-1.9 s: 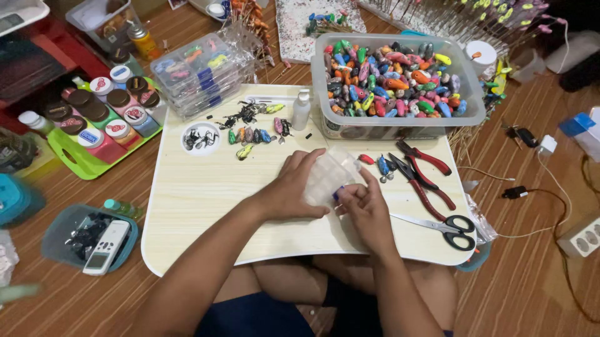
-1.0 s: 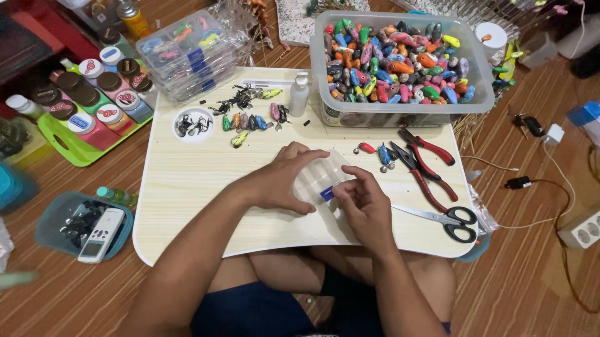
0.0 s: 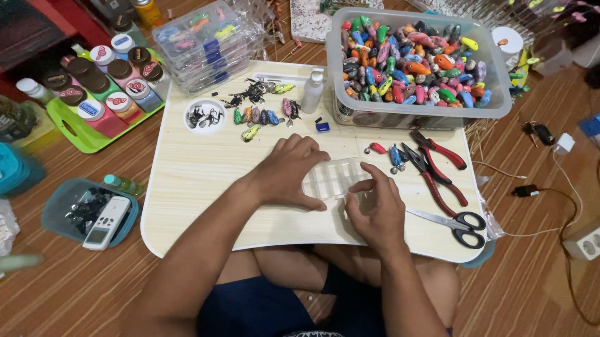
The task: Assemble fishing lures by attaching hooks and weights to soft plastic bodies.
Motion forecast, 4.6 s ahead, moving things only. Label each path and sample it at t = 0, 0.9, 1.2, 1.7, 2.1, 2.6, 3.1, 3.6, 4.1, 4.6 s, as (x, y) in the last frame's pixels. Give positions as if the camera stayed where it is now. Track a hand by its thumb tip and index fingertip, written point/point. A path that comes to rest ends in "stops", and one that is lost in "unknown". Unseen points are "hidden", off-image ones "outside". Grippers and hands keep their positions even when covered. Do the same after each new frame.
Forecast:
small clear compartment box with blue latch: (336, 177) (318, 180) (320, 184) (329, 183) (331, 181) (331, 182) (322, 183) (312, 185) stops
small white pump bottle: (312, 92) (312, 92) (312, 92) (312, 92) (312, 92) (312, 92) (314, 93) (295, 73) (284, 110) (281, 100)
left hand: (325, 208)/(327, 158) (321, 215)/(325, 160) (322, 222)/(327, 160) (322, 224)/(327, 163) (322, 219)/(324, 162) (323, 217)/(323, 161) (307, 113)/(299, 87) (305, 82)/(290, 61) (292, 121)/(290, 89) (294, 111)/(268, 78)
right hand: (351, 197)/(363, 166) (323, 182)/(326, 150) (339, 178)/(340, 146) (360, 181)/(356, 153) (370, 195)/(365, 168) (359, 191)/(365, 169) (353, 189)/(359, 173) (350, 192)/(355, 177) (304, 124)/(310, 89) (316, 136)/(320, 104)

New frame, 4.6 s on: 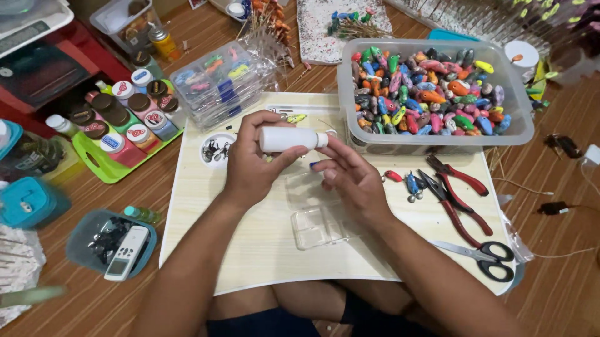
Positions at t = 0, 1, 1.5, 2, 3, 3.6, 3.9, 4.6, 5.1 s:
small clear compartment box with blue latch: (324, 222) (324, 222) (324, 222) (324, 222) (324, 222) (324, 222) (324, 222) (310, 215) (322, 220)
small white pump bottle: (291, 139) (252, 135) (227, 155) (227, 158) (228, 165) stops
pink patterned lure: (296, 141) (296, 141) (296, 141) (296, 141) hidden (297, 143) (311, 153) (286, 143) (314, 161)
left hand: (305, 151)/(278, 119) (259, 152)/(248, 124) (237, 171)/(221, 151) (293, 159)/(294, 145) (301, 149)/(297, 143) (302, 147)/(301, 135) (315, 158)/(315, 142) (289, 149)/(282, 128) (316, 169)/(309, 141)
right hand: (328, 174)/(330, 139) (347, 164)/(350, 159) (353, 149)/(350, 152) (345, 153)/(341, 153) (356, 148)/(341, 155) (339, 159)/(339, 145) (336, 159)/(337, 144) (307, 207)/(304, 172) (320, 172)/(317, 155)

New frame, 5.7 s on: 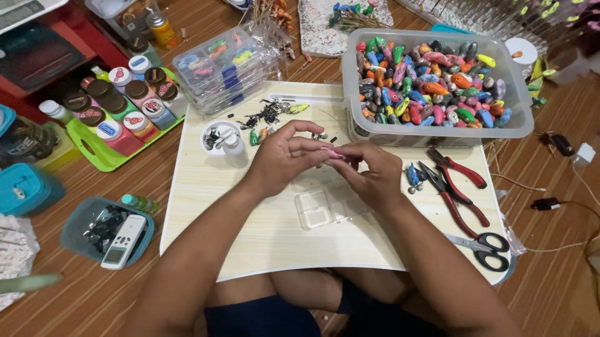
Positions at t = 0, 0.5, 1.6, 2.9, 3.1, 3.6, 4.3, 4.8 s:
small white pump bottle: (234, 149) (234, 149) (234, 149) (234, 149) (234, 149) (234, 149) (236, 139) (283, 86)
pink patterned lure: (333, 154) (328, 158) (327, 160) (317, 194) (316, 198) stops
left hand: (326, 157)/(320, 130) (326, 161)/(321, 131) (319, 156)/(328, 156) (279, 121)/(288, 109) (273, 118)/(280, 109) (269, 150)/(271, 138) (250, 153)/(232, 136) (289, 98)/(269, 72)
right hand: (330, 158)/(335, 146) (329, 161)/(326, 147) (332, 159)/(328, 153) (324, 199)/(324, 190) (324, 206)/(320, 196) (322, 202)/(319, 195) (326, 193)/(322, 188) (326, 191)/(325, 186)

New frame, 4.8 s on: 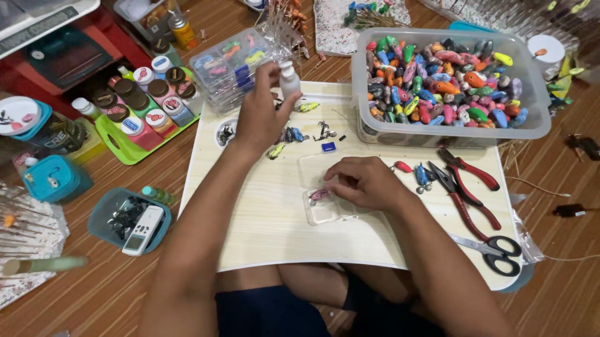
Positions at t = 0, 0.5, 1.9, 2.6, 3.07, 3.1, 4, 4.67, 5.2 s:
small white pump bottle: (290, 82) (312, 97) (304, 105) stops
green patterned lure: hidden hidden (268, 132) (329, 167) (327, 178) (326, 179) (322, 199) stops
yellow patterned lure: (276, 151) (276, 151) (276, 151) hidden hidden hidden (278, 146) (335, 157) (339, 156)
left hand: (297, 94)/(278, 69) (319, 112)/(305, 84) (266, 141)/(265, 134) (303, 155)/(307, 145) (297, 149)/(299, 142) (295, 145)/(299, 140) (277, 159)/(276, 143) (332, 161)/(331, 138) (333, 160)/(334, 134)
right hand: (330, 186)/(329, 181) (330, 188)/(330, 180) (339, 157)/(336, 141) (332, 167)/(332, 162) (323, 201)/(323, 195) (323, 202)/(323, 195) (336, 188)/(329, 184) (338, 161)/(338, 150) (337, 160)/(333, 149)

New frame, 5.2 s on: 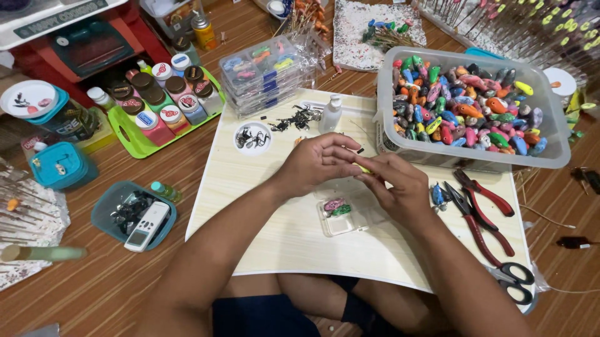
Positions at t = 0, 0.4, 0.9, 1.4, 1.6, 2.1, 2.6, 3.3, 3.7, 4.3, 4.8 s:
yellow patterned lure: (363, 168) (363, 170) (367, 166) (371, 164) (372, 164) (368, 189) (354, 199) stops
orange patterned lure: (299, 141) (299, 141) (299, 141) (299, 141) (299, 141) (299, 141) (299, 141) (297, 145) (307, 133) (352, 165) (363, 167)
left hand: (357, 171)/(358, 146) (354, 166)/(362, 162) (353, 155)/(356, 150) (358, 172)/(366, 154) (359, 169)/(366, 154) (335, 141)/(339, 131) (293, 138)/(293, 137) (293, 154)/(293, 144) (301, 145)/(306, 133) (345, 173)/(345, 148) (356, 173)/(356, 151)
right hand: (359, 172)/(357, 161) (363, 171)/(363, 162) (371, 167)/(368, 160) (370, 169)/(374, 154) (374, 168)/(380, 154) (375, 195)/(371, 187) (370, 201)/(362, 196) (366, 205)/(364, 195) (365, 182)/(364, 175) (360, 180)/(360, 158) (362, 176)/(362, 166)

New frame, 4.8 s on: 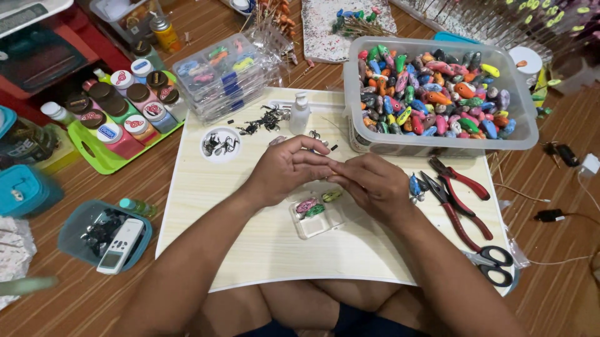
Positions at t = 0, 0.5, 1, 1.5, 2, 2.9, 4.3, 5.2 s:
orange patterned lure: (330, 167) (341, 170) (341, 164) (342, 167) (344, 162) (338, 167) (303, 228) (305, 222)
blue patterned lure: (281, 149) (281, 149) (281, 149) (281, 149) (281, 149) (281, 149) (278, 163) (279, 161)
left hand: (328, 171)/(327, 149) (330, 171)/(328, 150) (328, 166)/(334, 156) (326, 166)/(335, 166) (336, 179)/(340, 147) (331, 174)/(335, 157) (285, 167)/(281, 159) (289, 165)/(290, 158)
right hand: (335, 174)/(333, 164) (331, 173)/(329, 156) (337, 170)/(339, 159) (340, 173)/(333, 172) (348, 166)/(350, 154) (342, 172)/(345, 163) (315, 228)/(316, 226) (336, 175)/(333, 167)

